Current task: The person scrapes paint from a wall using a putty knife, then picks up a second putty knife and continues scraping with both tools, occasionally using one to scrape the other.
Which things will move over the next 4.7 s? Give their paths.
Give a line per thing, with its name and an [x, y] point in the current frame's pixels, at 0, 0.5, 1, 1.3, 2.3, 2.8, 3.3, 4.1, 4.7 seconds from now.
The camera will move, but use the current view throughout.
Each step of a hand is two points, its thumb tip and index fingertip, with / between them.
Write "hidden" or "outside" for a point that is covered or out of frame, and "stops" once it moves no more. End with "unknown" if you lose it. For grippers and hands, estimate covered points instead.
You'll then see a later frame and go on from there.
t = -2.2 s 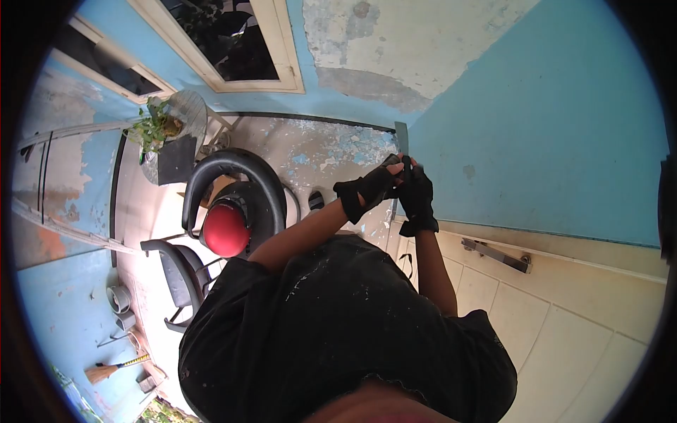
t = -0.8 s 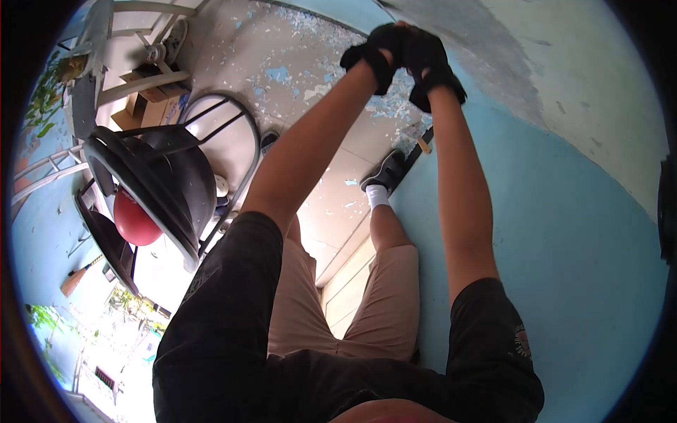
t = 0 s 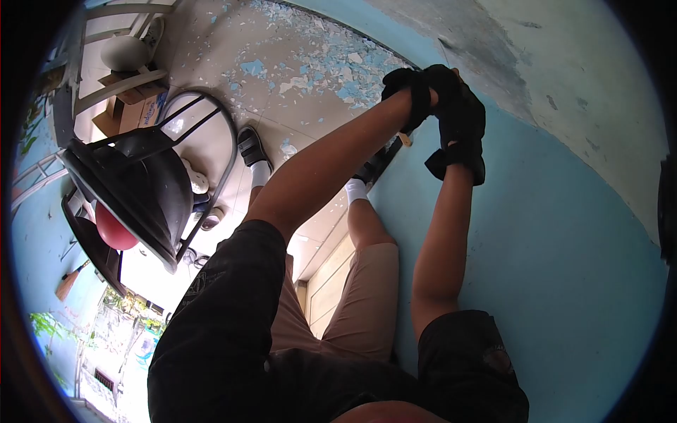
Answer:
putty knife with black handle: [444, 61] [447, 59] [443, 55] [445, 54] [433, 44] [440, 53] [435, 54] [435, 56] [432, 51]
left hand: [459, 97]/[455, 86] [463, 82]/[464, 90] [446, 83]/[442, 77] [454, 82]/[450, 74] [439, 64]/[437, 63] [448, 75]/[451, 68] [429, 89]/[426, 86] [440, 80]/[437, 75] [443, 73]/[437, 69]
right hand: [451, 78]/[451, 74] [446, 94]/[442, 93] [439, 87]/[438, 84] [447, 87]/[442, 81] [432, 78]/[432, 80] [439, 87]/[438, 86] [435, 88]/[434, 91] [431, 83]/[433, 87] [435, 77]/[436, 83]

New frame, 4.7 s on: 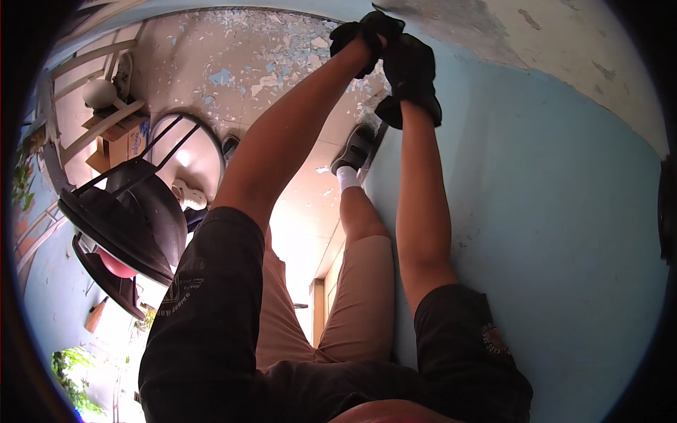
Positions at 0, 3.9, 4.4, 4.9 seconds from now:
right hand: [384, 37]/[391, 44] [322, 33]/[325, 33] [296, 24]/[300, 25] [293, 25]/[298, 25]

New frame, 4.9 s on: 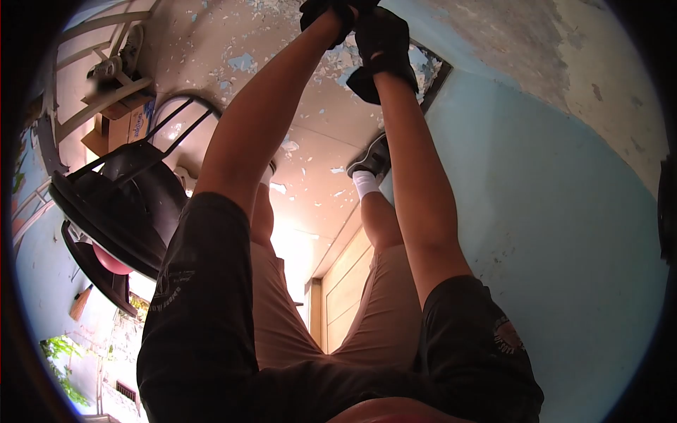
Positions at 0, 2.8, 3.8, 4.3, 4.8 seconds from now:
left hand: [385, 5]/[376, 4] [390, 11]/[383, 9] [390, 5]/[385, 11] [382, 3]/[379, 8] [414, 23]/[409, 20]
right hand: [359, 19]/[362, 21] [380, 17]/[378, 21] [375, 11]/[375, 18] [367, 14]/[367, 20] [403, 37]/[403, 34]

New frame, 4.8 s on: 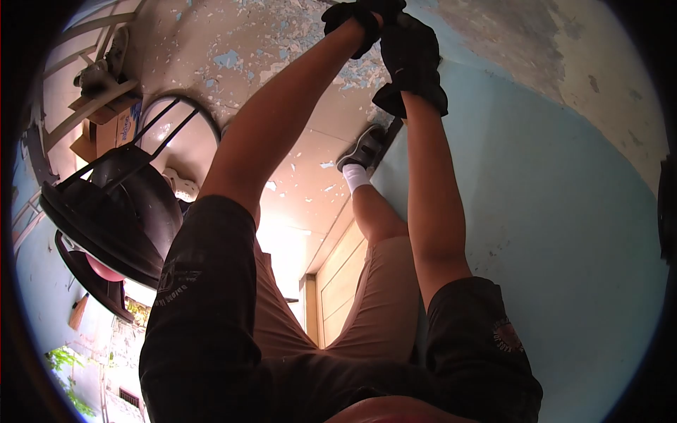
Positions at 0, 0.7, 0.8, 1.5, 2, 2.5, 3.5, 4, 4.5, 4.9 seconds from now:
putty knife with black handle: hidden [419, 14] [423, 12] [440, 17] [452, 20] [432, 25] [477, 60] [484, 68] [491, 75] [495, 80]
left hand: [403, 14]/[398, 10] [432, 18]/[435, 22] [435, 16]/[439, 27] [430, 21]/[419, 21] [452, 33]/[442, 34] [434, 48]/[432, 44] [479, 66]/[483, 82] [520, 98]/[516, 114] [511, 89]/[506, 99] [499, 83]/[492, 96]
right hand: [391, 27]/[391, 25] [422, 53]/[429, 33] [429, 57]/[434, 34] [411, 29]/[413, 34] [443, 56]/[446, 40] [428, 63]/[429, 57] [485, 94]/[494, 91] [520, 115]/[524, 110] [516, 99]/[517, 89] [498, 94]/[492, 90]

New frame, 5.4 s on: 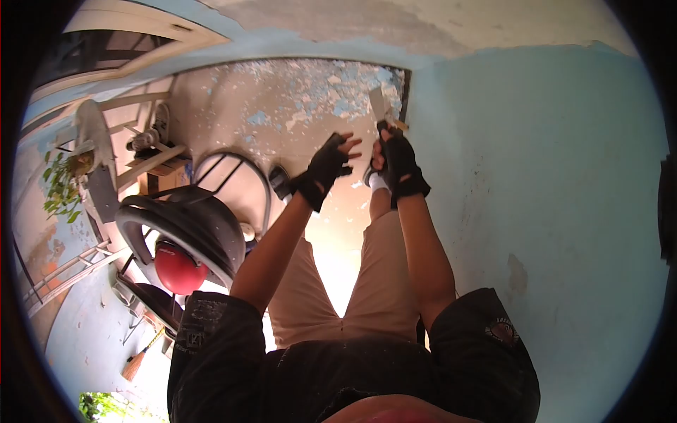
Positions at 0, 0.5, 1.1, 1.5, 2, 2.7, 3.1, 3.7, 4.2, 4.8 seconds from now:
putty knife with black handle: [381, 116] [369, 243] [396, 408] outside outside outside outside [188, 422] outside outside
left hand: [350, 140]/[352, 135] [256, 262]/[271, 226] [349, 399]/[361, 384] [339, 404]/[340, 397] outside/[263, 418] [256, 422]/[247, 419] outside/[219, 422] [210, 414]/[198, 405] outside outside
right hand: [387, 130]/[384, 127] [369, 268]/[367, 249] [387, 414]/[381, 393] outside/[341, 422] outside outside/[224, 416] outside/[205, 415] outside/[183, 415] outside/[171, 389] outside/[172, 401]

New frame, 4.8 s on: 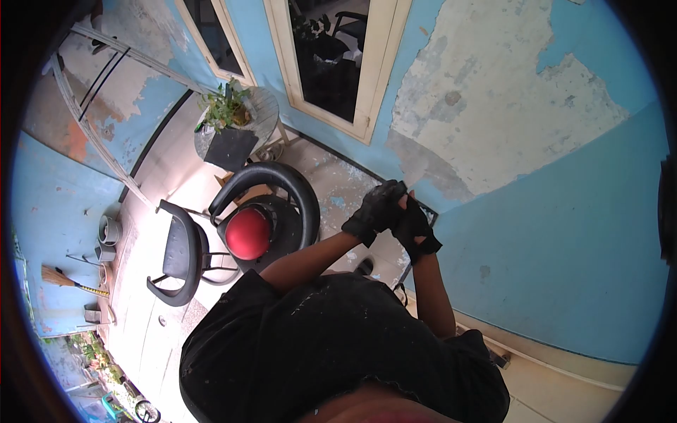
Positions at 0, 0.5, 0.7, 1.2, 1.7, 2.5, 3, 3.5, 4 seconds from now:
putty knife with black handle: [408, 184] [437, 182] [446, 184] [441, 193] [448, 183] [448, 201] [462, 229] [434, 180] [437, 192]
left hand: [405, 199]/[405, 194] [420, 213]/[418, 205] [424, 211]/[421, 206] [435, 210]/[432, 203] [449, 202]/[446, 197] [450, 223]/[443, 212] [449, 238]/[450, 234] [435, 196]/[433, 203] [431, 202]/[435, 210]
right hand: [412, 193]/[393, 187] [455, 191]/[432, 181] [462, 194]/[440, 182] [448, 203]/[432, 190] [467, 195]/[445, 185] [452, 185]/[438, 173] [472, 174]/[456, 169] [454, 198]/[442, 194] [425, 215]/[426, 209]

